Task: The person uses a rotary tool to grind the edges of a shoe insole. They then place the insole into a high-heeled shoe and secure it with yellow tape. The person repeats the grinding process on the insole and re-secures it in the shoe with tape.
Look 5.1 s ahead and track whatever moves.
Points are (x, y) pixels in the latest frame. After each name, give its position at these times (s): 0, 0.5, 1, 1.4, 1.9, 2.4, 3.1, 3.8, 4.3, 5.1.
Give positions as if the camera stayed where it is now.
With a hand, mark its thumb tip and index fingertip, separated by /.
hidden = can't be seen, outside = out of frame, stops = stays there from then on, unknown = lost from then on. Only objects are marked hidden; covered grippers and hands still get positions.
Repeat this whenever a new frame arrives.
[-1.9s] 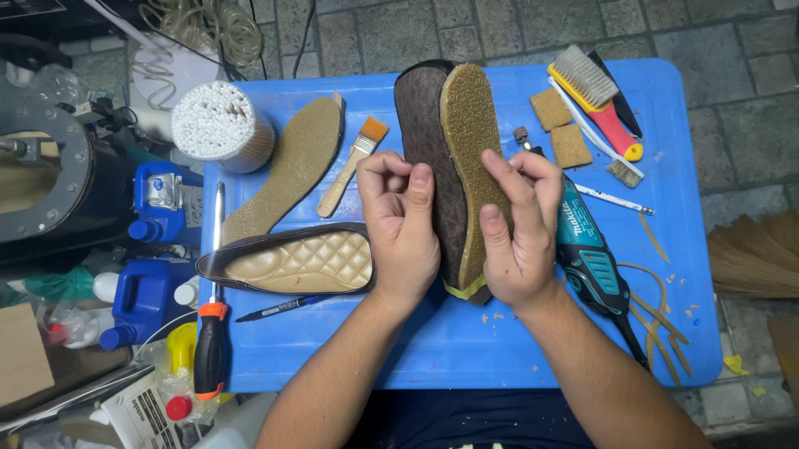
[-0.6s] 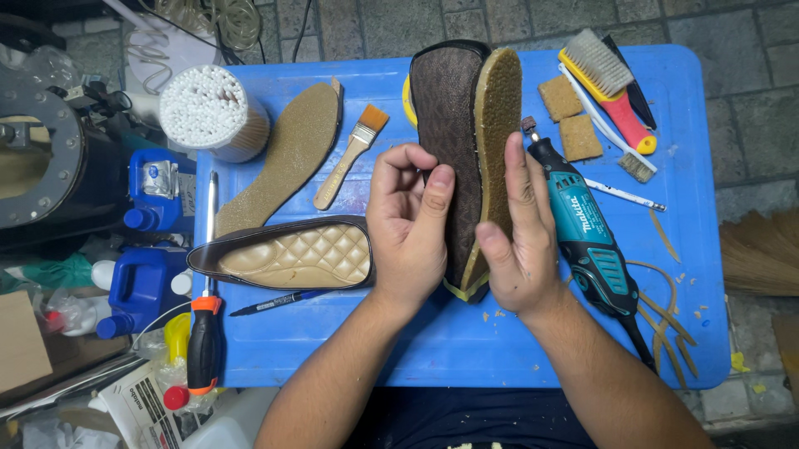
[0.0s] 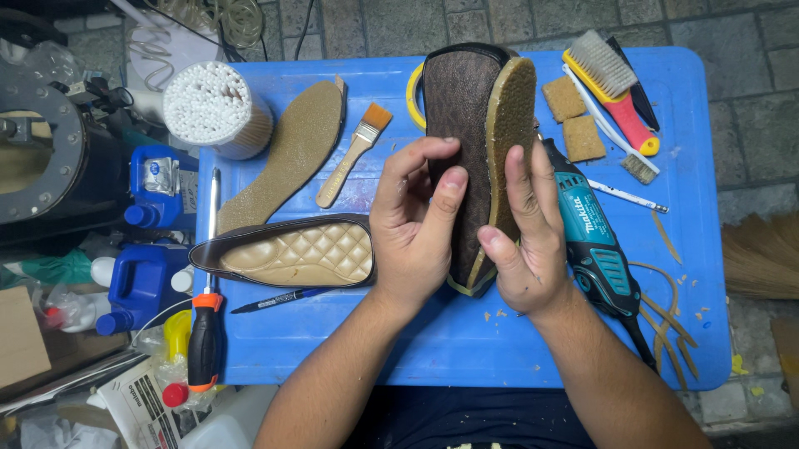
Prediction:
brown patterned flat shoe: (462, 156) (426, 188) (416, 190) (379, 190) (358, 192) (356, 191) (354, 186) (437, 205) (478, 298) (476, 305)
tan textured sole: (509, 156) (469, 188) (459, 191) (418, 177) (399, 172) (400, 171) (393, 161) (467, 171) (474, 245) (470, 267)
strip of yellow tape: (464, 288) (465, 310) (460, 306) (475, 272) (476, 268) (477, 265) (466, 259) (548, 228) (506, 254) (482, 263)
left hand: (460, 180)/(445, 151) (467, 194)/(380, 105) (462, 180)/(372, 110) (404, 161)/(305, 122) (370, 155)/(269, 137) (374, 163)/(272, 141) (366, 145)/(265, 120) (417, 156)/(304, 120) (489, 327)/(567, 224) (501, 333)/(548, 234)
right hand: (486, 231)/(514, 147) (467, 267)/(470, 176) (476, 250)/(465, 173) (445, 276)/(438, 189) (421, 291)/(437, 185) (419, 300)/(438, 189) (475, 256)/(460, 173) (535, 276)/(566, 191) (530, 273)/(497, 202) (516, 298)/(498, 197)

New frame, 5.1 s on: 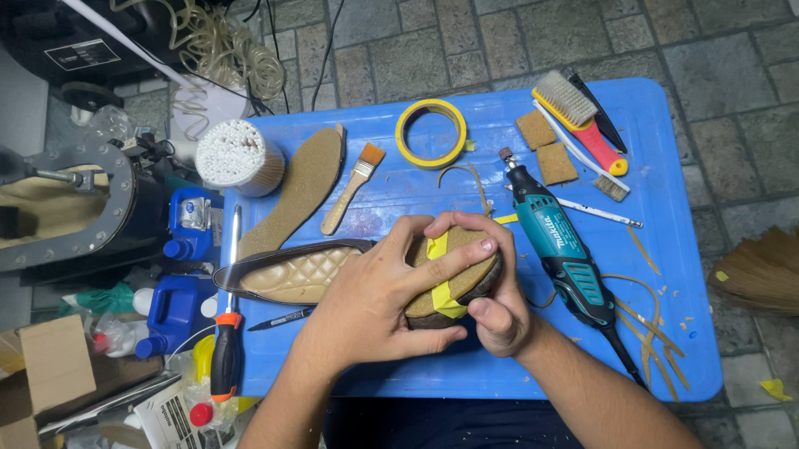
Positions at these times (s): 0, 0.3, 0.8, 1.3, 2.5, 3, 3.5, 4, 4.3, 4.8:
brown patterned flat shoe: (437, 314) (438, 313) (453, 301) (461, 315) (464, 326) (477, 307) (481, 305) (476, 305) (465, 300) (455, 291)
tan textured sole: (431, 281) (429, 279) (453, 269) (459, 264) (460, 274) (482, 256) (487, 254) (477, 260) (461, 251) (451, 235)
strip of yellow tape: (441, 277) (440, 275) (459, 267) (496, 237) (494, 223) (526, 210) (529, 213) (512, 209) (494, 199) (469, 185)
left hand: (462, 340)/(488, 247) (462, 337)/(486, 248) (481, 315)/(497, 223) (465, 342)/(482, 268) (442, 293)/(476, 256) (427, 301)/(456, 260) (431, 306)/(456, 261) (432, 315)/(454, 274) (430, 309)/(444, 264) (436, 306)/(433, 261)
right hand: (472, 306)/(458, 218) (472, 304)/(483, 228) (489, 294)/(485, 217) (538, 237)/(514, 205) (519, 243)/(510, 192) (555, 234)/(551, 192) (554, 236)/(553, 193) (531, 236)/(534, 170) (488, 244)/(528, 148) (448, 261)/(495, 177)

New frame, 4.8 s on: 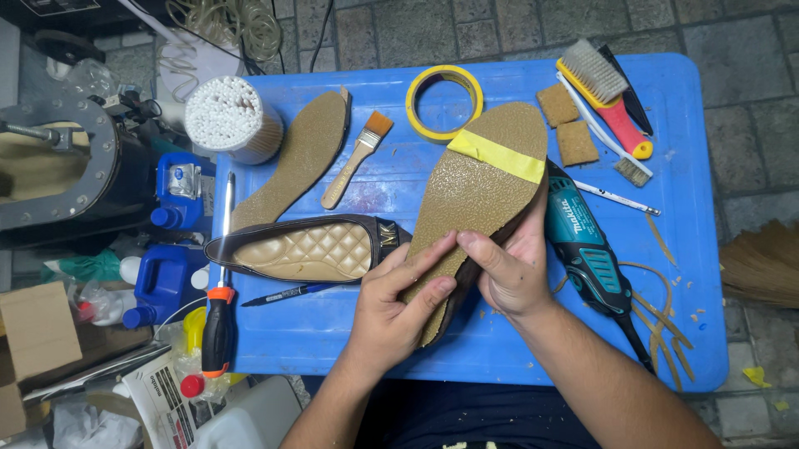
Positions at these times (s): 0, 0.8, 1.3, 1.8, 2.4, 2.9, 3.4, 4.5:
brown patterned flat shoe: (472, 268) (474, 273) (486, 264) (499, 251) (494, 154) (542, 142) (516, 157) (504, 161)
tan textured sole: (472, 210) (474, 211) (485, 208) (492, 208) (532, 143) (577, 144) (548, 158) (537, 156)
strip of yellow tape: (497, 156) (505, 156) (515, 149) (523, 142) (556, 76) (570, 62) (530, 74) (510, 76)
left hand: (452, 283)/(452, 236) (452, 273)/(458, 228) (472, 270)/(472, 219) (477, 282)/(435, 198) (511, 238)/(476, 176) (529, 277)/(524, 180) (504, 237)/(510, 199) (499, 227)/(508, 198)
right hand: (467, 237)/(523, 150) (471, 223)/(549, 141) (485, 215)/(555, 137) (498, 209)/(560, 127) (526, 186)/(504, 138) (549, 168)/(543, 112) (548, 185)/(544, 127) (547, 194)/(525, 134)

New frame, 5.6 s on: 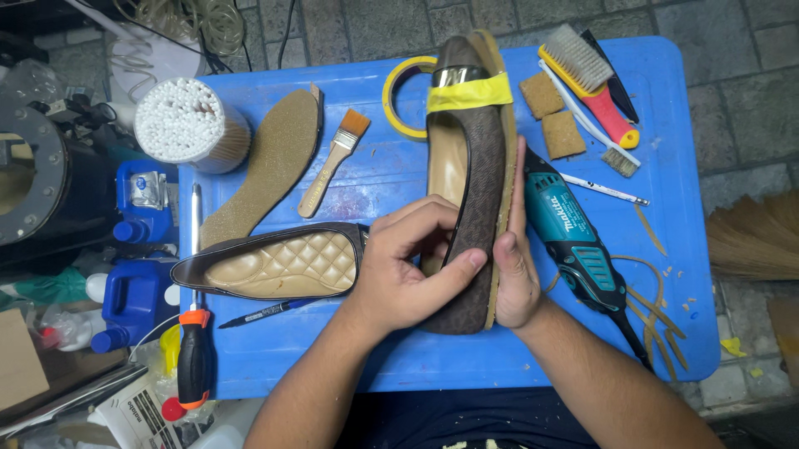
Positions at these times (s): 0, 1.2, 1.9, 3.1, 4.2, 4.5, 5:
brown patterned flat shoe: (469, 181) (442, 240) (455, 278) (530, 245) (412, 232) (396, 250) (404, 258)
tan textured sole: (507, 175) (440, 127) (373, 186) (459, 287) (451, 241) (437, 244) (452, 252)
strip of yellow tape: (469, 94) (440, 181) (348, 273) (572, 439) stops
left hand: (475, 260)/(464, 239) (398, 187)/(390, 180) (175, 96)/(171, 60) (524, 346)/(489, 224) (377, 153)/(365, 116) (371, 183)/(362, 138) (388, 201)/(382, 147)
right hand: (508, 236)/(522, 140) (438, 244)/(453, 184) (469, 291)/(462, 185) (493, 248)/(466, 183) (438, 266)/(460, 175) (432, 258)/(450, 187) (430, 269)/(446, 189)

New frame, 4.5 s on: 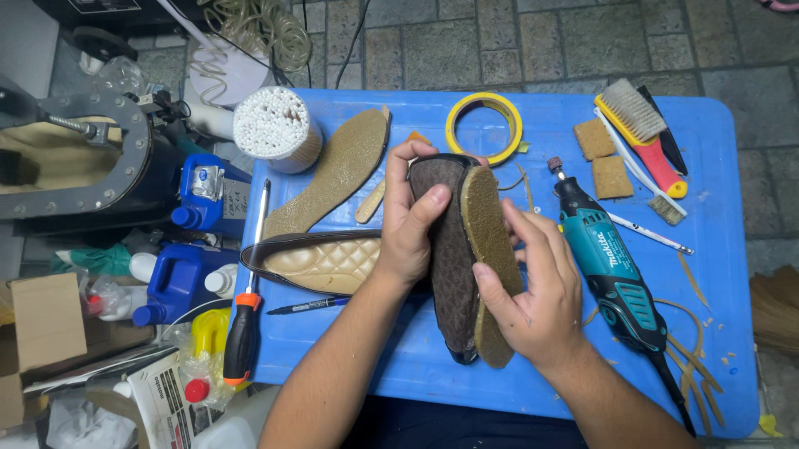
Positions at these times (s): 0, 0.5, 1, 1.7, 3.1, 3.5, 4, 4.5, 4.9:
brown patterned flat shoe: (452, 256) (462, 263) (461, 264) (465, 271) (455, 268) (500, 243) (508, 241) (535, 228) (541, 231)
tan textured sole: (492, 256) (508, 263) (501, 258) (504, 262) (491, 294) (498, 275) (512, 270) (538, 264) (551, 266)
left hand: (444, 191)/(436, 151) (458, 209)/(454, 161) (466, 213)/(457, 161) (489, 233)/(461, 165) (448, 261)/(460, 188) (479, 308)/(499, 204) (485, 287)/(486, 217) (514, 276)/(505, 204) (524, 276)/(514, 209)
right hand: (481, 269)/(511, 205) (484, 276)/(509, 206) (480, 268)/(505, 202) (483, 269)/(503, 207) (497, 276)/(485, 229) (504, 296)/(534, 254) (515, 286)/(561, 231) (546, 284)/(558, 251) (551, 282)/(573, 252)

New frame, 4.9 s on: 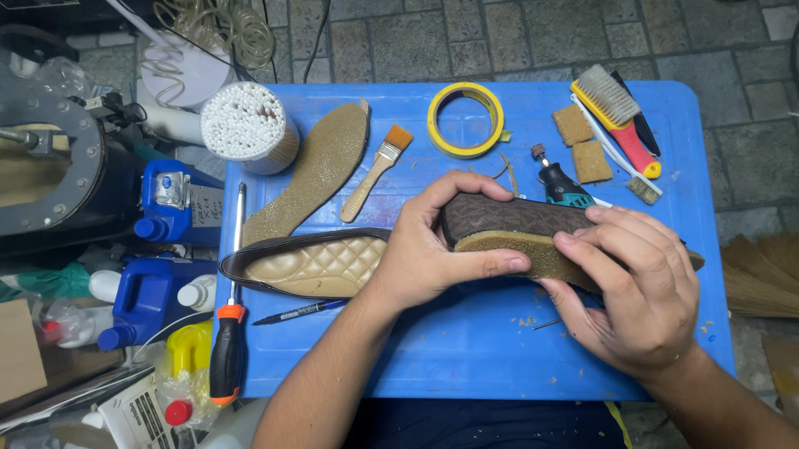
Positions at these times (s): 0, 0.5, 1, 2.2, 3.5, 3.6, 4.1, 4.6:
brown patterned flat shoe: (531, 221) (507, 199) (504, 241) (519, 243) (395, 263) (396, 262) (397, 255) (397, 255)
tan textured sole: (543, 256) (544, 236) (535, 216) (550, 212) (568, 320) (569, 313) (490, 302) (502, 281)
teal Makita rotary tool: (568, 195) (568, 195) (568, 195) (568, 195) (568, 195) (568, 195) (568, 195) (670, 218)
left hand: (517, 268)/(502, 201) (501, 225)/(483, 191) (475, 186)/(470, 182) (464, 175)/(482, 190) (441, 157)/(408, 126) (472, 180)/(460, 156) (492, 230)/(482, 223) (613, 326)/(581, 271)
right hand: (542, 271)/(565, 240) (532, 263)/(542, 203) (521, 243)/(510, 195) (539, 238)/(526, 199) (595, 293)/(576, 285) (596, 291)/(583, 290) (582, 258)/(606, 227) (596, 201)/(585, 177)

